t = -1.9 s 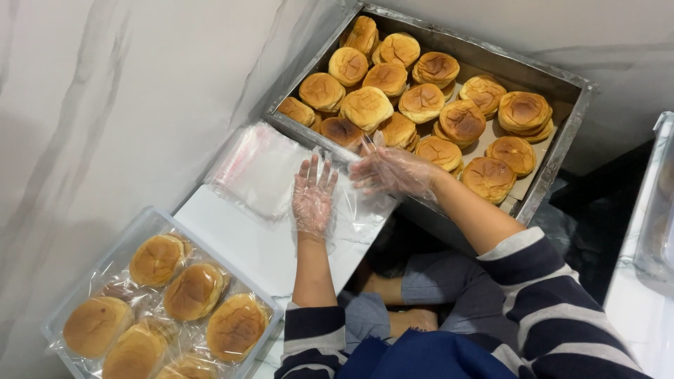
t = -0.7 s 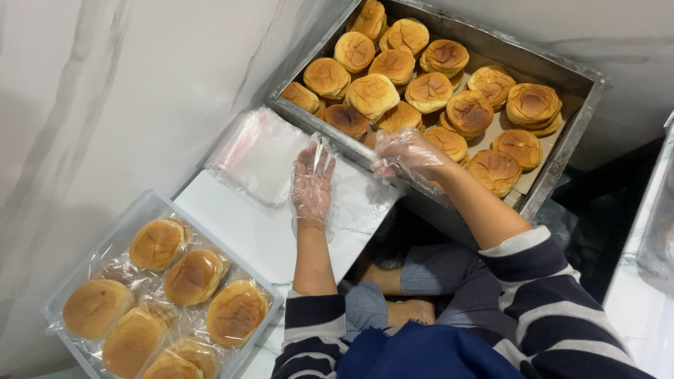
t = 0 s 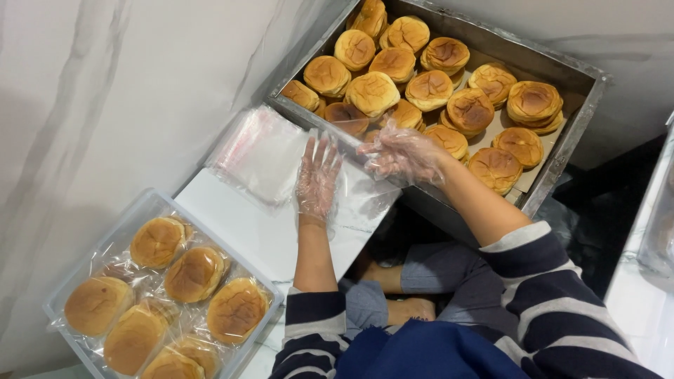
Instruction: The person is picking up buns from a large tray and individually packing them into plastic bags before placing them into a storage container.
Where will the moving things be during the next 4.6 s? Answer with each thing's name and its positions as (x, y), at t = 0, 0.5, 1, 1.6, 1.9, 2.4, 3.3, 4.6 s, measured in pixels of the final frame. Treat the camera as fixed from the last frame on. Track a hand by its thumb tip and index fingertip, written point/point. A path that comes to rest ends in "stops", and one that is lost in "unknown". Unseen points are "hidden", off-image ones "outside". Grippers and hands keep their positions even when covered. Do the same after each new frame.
clear plastic bag: (350, 168) (352, 174) (347, 171) (351, 167) (355, 163) (351, 179) (334, 166) (339, 157)
left hand: (302, 158)/(312, 138) (298, 156)/(314, 137) (294, 155)/(306, 139) (305, 153)/(322, 137) (319, 158)/(332, 142) (304, 155)/(327, 135) (293, 155)/(302, 149) (294, 157)/(300, 149)
right hand: (383, 138)/(378, 140) (367, 154)/(373, 155) (385, 128)/(361, 142) (382, 141)/(361, 123) (378, 149)/(355, 140) (377, 151)/(351, 144) (384, 136)/(366, 134) (511, 162)/(522, 152)

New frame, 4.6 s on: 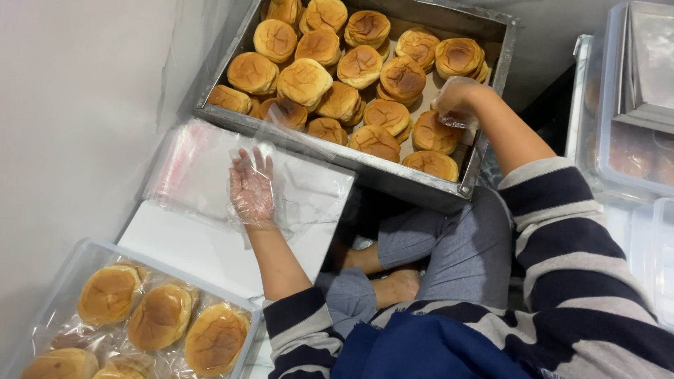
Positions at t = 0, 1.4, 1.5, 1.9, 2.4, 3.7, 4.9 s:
round golden bun: (453, 105) (404, 101) (393, 103) (388, 100) (388, 100) (312, 116) (293, 141)
left hand: (229, 170)/(232, 161) (234, 171)/(236, 165) (234, 170)/(237, 164) (231, 170)/(233, 162) (230, 170)/(233, 163) (232, 168)/(238, 157) (243, 162)/(257, 150)
right hand: (442, 120)/(450, 108) (408, 95)/(415, 84) (398, 100)/(402, 89) (440, 35)/(420, 53) (412, 66)/(414, 72) (319, 100)/(319, 95) (306, 122)/(310, 118)

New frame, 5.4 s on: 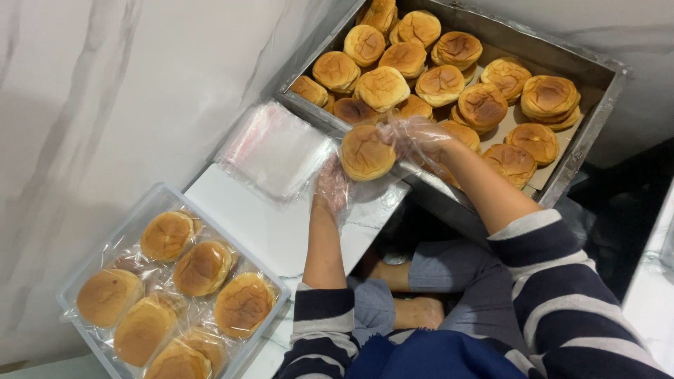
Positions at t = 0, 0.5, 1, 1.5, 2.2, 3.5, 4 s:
clear plastic bag: (360, 162) (334, 137) (357, 156) (364, 184) (356, 190) (355, 200) (353, 201)
round golden bun: (368, 152) (329, 140) (358, 157) (364, 184) (354, 187) (354, 198) (352, 199)
left hand: (329, 155)/(345, 150) (311, 149)/(311, 144) (305, 160)/(329, 151) (332, 166)/(329, 166) (312, 179)/(312, 178) (314, 196)/(321, 197) (312, 200)/(319, 194)
right hand: (384, 138)/(386, 138) (397, 105)/(390, 114) (393, 138)/(396, 133) (393, 153)/(397, 145) (385, 166)/(387, 159) (389, 175)/(384, 169) (383, 178)/(382, 174)

